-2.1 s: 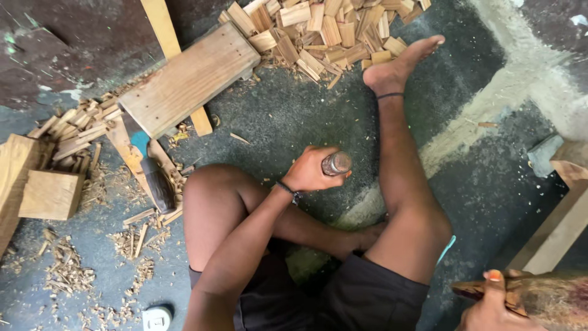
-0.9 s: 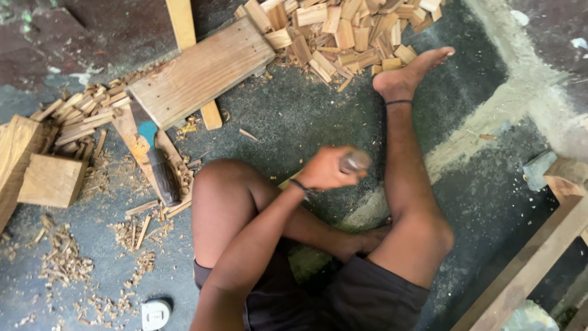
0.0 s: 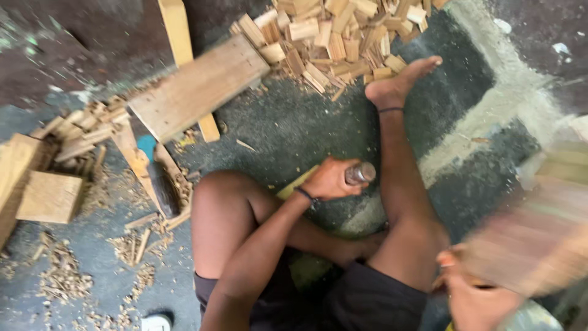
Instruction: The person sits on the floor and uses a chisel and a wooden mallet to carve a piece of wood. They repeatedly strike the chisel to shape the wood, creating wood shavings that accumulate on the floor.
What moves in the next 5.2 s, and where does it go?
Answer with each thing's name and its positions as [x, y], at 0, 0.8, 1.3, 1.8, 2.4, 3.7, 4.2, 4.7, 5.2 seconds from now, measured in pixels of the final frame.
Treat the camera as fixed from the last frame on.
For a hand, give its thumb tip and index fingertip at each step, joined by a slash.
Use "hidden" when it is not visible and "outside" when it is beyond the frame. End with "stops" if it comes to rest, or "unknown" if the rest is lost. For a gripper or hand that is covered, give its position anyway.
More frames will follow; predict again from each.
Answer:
chisel with round wooden handle: [360, 173] [358, 177] [319, 210] [352, 166] [343, 172] [364, 166] [363, 158] [366, 157] [367, 164]
wooden mallet: [528, 234] [398, 188] [430, 231] [441, 231] [444, 230] hidden [402, 165] [536, 225] [494, 177]
left hand: [362, 186]/[359, 169] [357, 184]/[352, 167] [336, 218]/[331, 200] [360, 173]/[351, 153] [356, 182]/[344, 170] [370, 182]/[366, 166] [368, 180]/[368, 161] [370, 173]/[367, 154] [369, 176]/[365, 159]
right hand: [425, 188]/[449, 173] [391, 234]/[416, 222] [403, 268]/[404, 263] [418, 263]/[411, 250] [418, 265]/[414, 256] [438, 73]/[432, 69] [385, 189]/[413, 172] [421, 147]/[426, 141] [416, 107]/[424, 105]

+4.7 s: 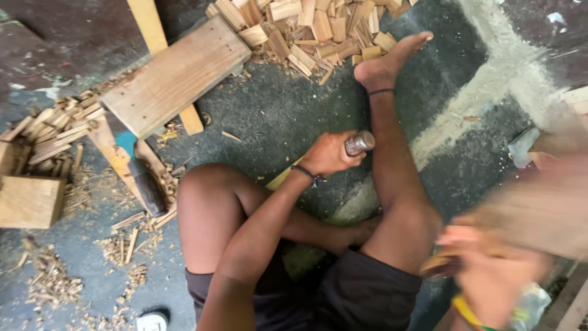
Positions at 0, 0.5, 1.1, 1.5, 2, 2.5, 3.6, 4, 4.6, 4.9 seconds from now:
chisel with round wooden handle: [359, 143] [360, 150] [332, 147] [305, 160] [319, 158] [294, 147] [322, 158] [327, 156] [328, 145] [332, 160]
wooden mallet: [533, 207] [490, 159] [428, 206] [447, 212] [446, 210] [445, 208] [440, 204] [439, 205] [466, 225] [537, 283]
left hand: [363, 159]/[360, 140] [362, 163]/[357, 145] [343, 156]/[332, 137] [326, 164]/[313, 155] [334, 164]/[321, 152] [316, 141]/[299, 139] [336, 167]/[323, 155] [345, 167]/[331, 154] [342, 161]/[331, 149] [340, 173]/[332, 158]
right hand: [413, 130]/[420, 124] [408, 88]/[417, 86] [412, 251]/[418, 245] [423, 245]/[421, 243] [421, 242]/[422, 238] [420, 241]/[422, 238] [419, 238]/[422, 233] [438, 40]/[428, 38] [419, 48]/[427, 47] [426, 43]/[420, 45]

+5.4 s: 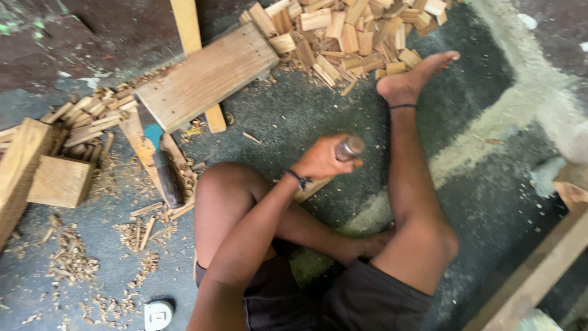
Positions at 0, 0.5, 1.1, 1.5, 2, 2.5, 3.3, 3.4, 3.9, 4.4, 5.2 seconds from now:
chisel with round wooden handle: [348, 149] [359, 161] [364, 148] [364, 148] [325, 165] [345, 178] [347, 179] [362, 191] [337, 152] [338, 162] [345, 170]
wooden mallet: [478, 246] [399, 176] [562, 256] [409, 151] [449, 239] [466, 245] [460, 239] [462, 241] [452, 232] [542, 257] [534, 206]
left hand: [359, 166]/[354, 149] [362, 169]/[363, 145] [369, 164]/[365, 143] [371, 166]/[366, 145] [343, 175]/[332, 165] [358, 186]/[347, 174] [357, 196]/[350, 179] [363, 204]/[359, 186] [348, 167]/[340, 156] [349, 176]/[342, 164] [349, 181]/[342, 166]
right hand: [413, 62]/[454, 54] [386, 226]/[413, 200] [453, 58]/[442, 56] [399, 197]/[429, 189] [420, 277]/[431, 269] [433, 276]/[435, 271] [429, 269]/[434, 266] [429, 268]/[435, 265] [426, 263]/[432, 259] [458, 183]/[468, 177] [402, 94]/[434, 94]

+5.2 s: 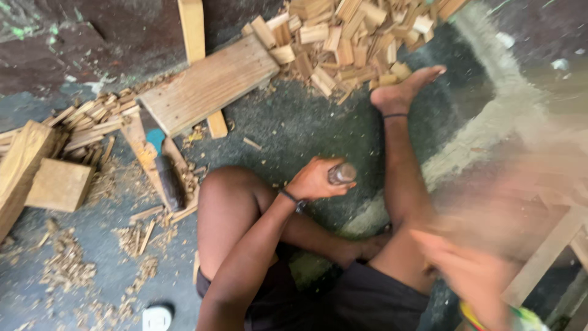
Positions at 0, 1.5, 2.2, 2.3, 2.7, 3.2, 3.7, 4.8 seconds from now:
chisel with round wooden handle: [342, 174] [346, 173] [340, 165] [346, 165] [348, 165] [346, 169] hidden [368, 175]
wooden mallet: [510, 202] [456, 271] [526, 297] [534, 308] [554, 308] [462, 245] [373, 183] [436, 183]
left hand: [346, 183]/[339, 169] [356, 186]/[350, 176] [356, 173]/[343, 163] [359, 172]/[345, 159] [358, 177]/[349, 164] [356, 181]/[345, 168] [358, 188]/[359, 169] [364, 187]/[363, 172]
right hand: [392, 105]/[419, 105] [420, 276]/[435, 283] [435, 79]/[435, 77] [418, 77]/[442, 74] [438, 75]/[430, 75] [432, 75]/[428, 77] [389, 241]/[413, 226] [422, 236]/[439, 229]

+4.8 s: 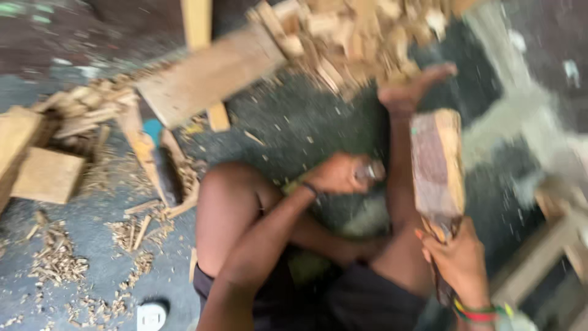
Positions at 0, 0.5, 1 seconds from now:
chisel with round wooden handle: [370, 172] [325, 160] [361, 135]
wooden mallet: [438, 182] [436, 244] [434, 247]
left hand: [365, 184]/[365, 168] [338, 164]/[327, 150] [367, 148]/[361, 136]
right hand: [423, 235]/[439, 229] [409, 279]/[418, 273] [408, 277]/[417, 276]

